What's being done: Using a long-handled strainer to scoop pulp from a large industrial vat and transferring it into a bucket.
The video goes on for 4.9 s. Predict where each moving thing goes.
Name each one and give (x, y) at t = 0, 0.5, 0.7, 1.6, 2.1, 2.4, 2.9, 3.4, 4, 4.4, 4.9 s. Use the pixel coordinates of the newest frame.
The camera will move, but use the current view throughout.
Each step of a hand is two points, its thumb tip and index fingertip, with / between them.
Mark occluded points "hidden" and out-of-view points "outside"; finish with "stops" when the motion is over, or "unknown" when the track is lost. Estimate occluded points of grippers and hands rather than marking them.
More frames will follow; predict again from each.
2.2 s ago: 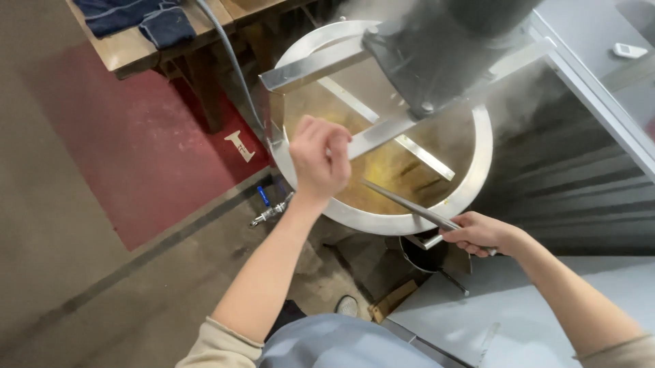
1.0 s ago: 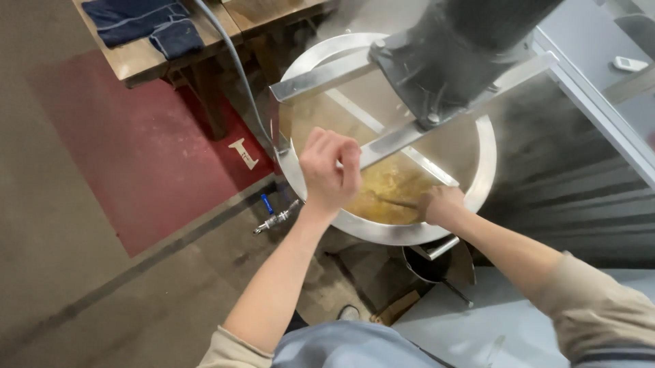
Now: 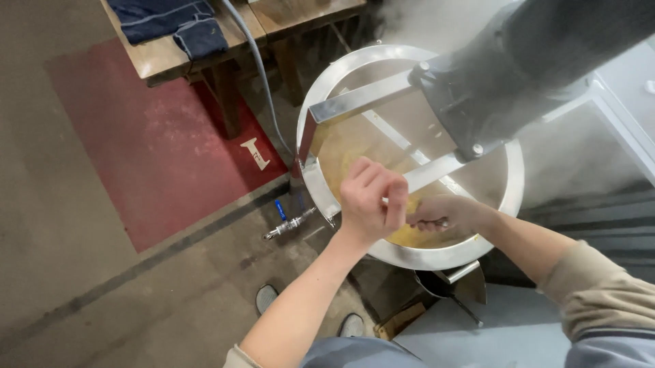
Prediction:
long-handled metal strainer: (411, 219) (425, 241) (433, 241) (446, 245) (449, 244) (451, 245) (437, 238) (442, 236) (429, 238) (421, 240) (410, 242)
left hand: (401, 179)/(400, 195) (385, 168)/(387, 184) (386, 169)/(388, 187) (395, 179)/(390, 190) (395, 178)/(390, 194) (395, 179)/(389, 193) (390, 180)/(385, 195) (388, 177)/(390, 192) (403, 180)/(401, 192) (399, 181)/(401, 191) (391, 175)/(393, 189)
right hand: (409, 222)/(417, 224) (478, 266)/(489, 279) (494, 279)/(499, 291) (516, 309)/(517, 316) (518, 305)/(525, 315) (512, 289)/(534, 311) (514, 299)/(516, 297) (497, 270)/(503, 273) (412, 208)/(412, 209) (404, 226)/(405, 222) (455, 260)/(457, 269)

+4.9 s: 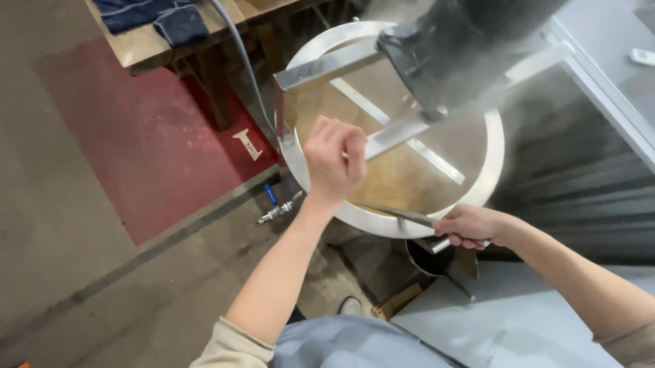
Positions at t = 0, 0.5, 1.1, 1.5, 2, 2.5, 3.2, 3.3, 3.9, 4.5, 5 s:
long-handled metal strainer: (394, 213) (428, 215) (408, 208) (400, 202) (391, 195) (381, 188) (404, 214) (407, 216) (425, 222) (422, 216) (388, 198)
left hand: (358, 132)/(363, 147) (353, 129)/(358, 152) (359, 131)/(361, 144) (365, 133)/(365, 148) (359, 137)/(363, 150) (353, 134)/(359, 146) (347, 133)/(351, 155) (347, 135)/(351, 155) (346, 142)/(349, 155) (294, 182)/(314, 197) (250, 256)/(278, 264)
right hand: (437, 226)/(440, 237) (482, 241)/(494, 242) (445, 219)/(457, 222) (408, 198)/(422, 202) (379, 187)/(391, 192) (386, 193)/(397, 201) (455, 245)/(472, 264) (464, 254)/(482, 273) (485, 268)/(505, 286) (470, 247)/(479, 260) (417, 204)/(417, 210)

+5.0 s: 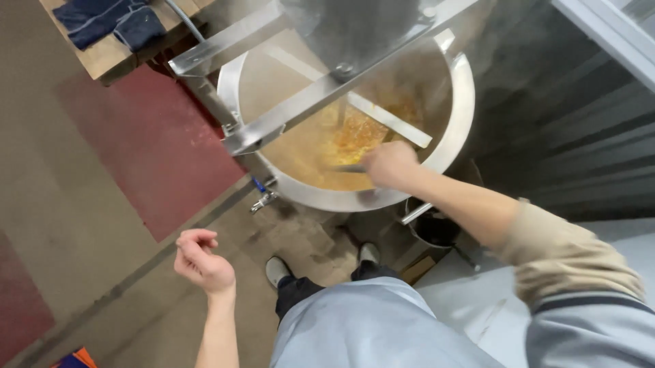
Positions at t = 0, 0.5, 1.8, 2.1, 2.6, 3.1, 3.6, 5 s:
long-handled metal strainer: (348, 168) (375, 159) (344, 158) (359, 173) (409, 161) (385, 172) (344, 180) (371, 169)
left hand: (181, 238)/(216, 243) (235, 283)/(259, 275) (230, 267)/(262, 265) (238, 271)/(269, 267) (235, 265)/(263, 265) (164, 261)/(188, 257) (119, 316)/(150, 311) (179, 256)/(201, 258)
right hand: (379, 169)/(381, 176) (412, 161)/(426, 163) (379, 161)/(381, 166) (394, 167)/(397, 172) (476, 160)/(483, 170) (414, 170)/(415, 179) (355, 176)/(361, 178) (427, 178)/(438, 188)

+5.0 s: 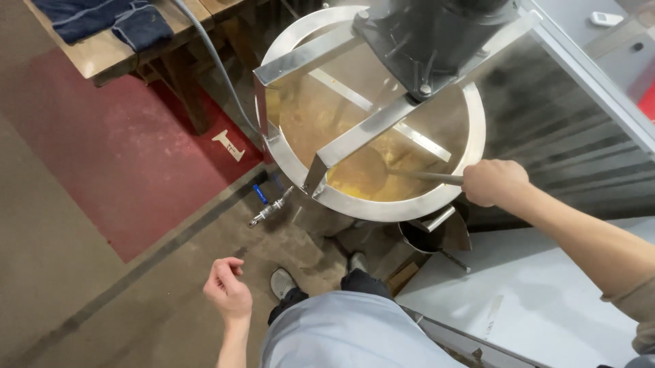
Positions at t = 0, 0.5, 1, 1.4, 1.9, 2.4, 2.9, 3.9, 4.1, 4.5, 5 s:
long-handled metal strainer: (411, 175) (387, 182) (379, 176) (372, 171) (407, 173) (425, 170) (419, 176) (404, 190) (413, 188) (409, 182) (407, 176)
left hand: (220, 266)/(242, 268) (183, 301)/(205, 296) (178, 312)/(202, 307) (183, 291)/(206, 287) (218, 264)/(239, 266) (195, 288)/(217, 284) (175, 310)/(199, 306) (229, 264)/(249, 268) (240, 281)/(260, 285) (285, 322)/(303, 325) (301, 355)/(318, 356)
right hand: (471, 183)/(477, 192) (405, 174)/(400, 182) (383, 183)/(384, 188) (379, 174)/(390, 179) (444, 176)/(471, 184) (455, 168)/(448, 173) (383, 186)/(394, 180) (449, 208)/(466, 221) (458, 213)/(467, 222) (443, 228)/(448, 231) (437, 226)/(445, 234)

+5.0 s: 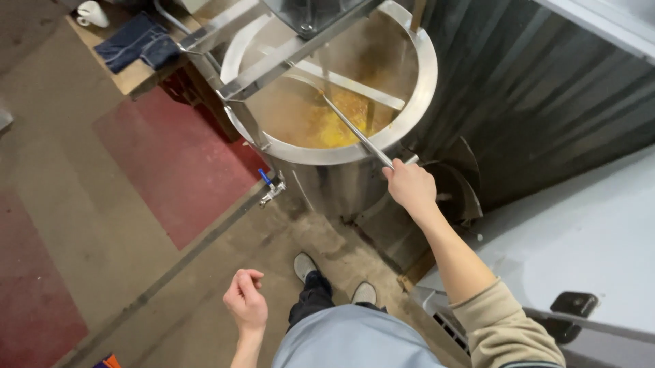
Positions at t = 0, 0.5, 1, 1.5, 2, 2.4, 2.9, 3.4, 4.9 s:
long-handled metal strainer: (350, 125) (349, 129) (342, 129) (349, 121) (351, 123) (351, 124) (352, 128) (347, 124) (347, 137)
left hand: (242, 275)/(262, 280) (239, 272)/(258, 276) (242, 258)/(261, 262) (235, 261)/(253, 265) (238, 262)/(256, 265) (235, 265)/(254, 269) (237, 264)/(256, 270) (240, 258)/(258, 264) (197, 196)/(215, 204)
right hand: (387, 170)/(399, 179) (392, 165)/(397, 182) (392, 155)/(403, 168) (398, 161)/(410, 173) (398, 167)/(409, 176) (397, 166)/(408, 175) (399, 167)/(410, 178) (398, 168)/(406, 177) (388, 179)/(401, 191)

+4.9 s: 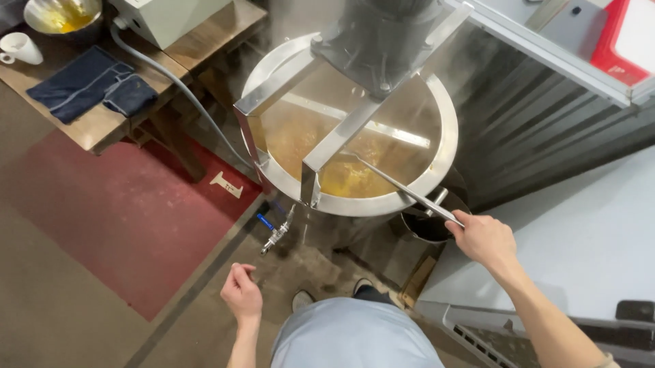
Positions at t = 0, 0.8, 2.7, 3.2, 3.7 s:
long-handled metal strainer: (394, 183) (488, 231) (427, 238) hidden hidden
left hand: (234, 268)/(254, 273) (248, 250)/(264, 258) (302, 286)/(314, 292) (227, 312)/(246, 309) (89, 334)/(112, 325)
right hand: (451, 223)/(462, 232) (565, 317)/(536, 309) (433, 250)/(433, 255) unknown

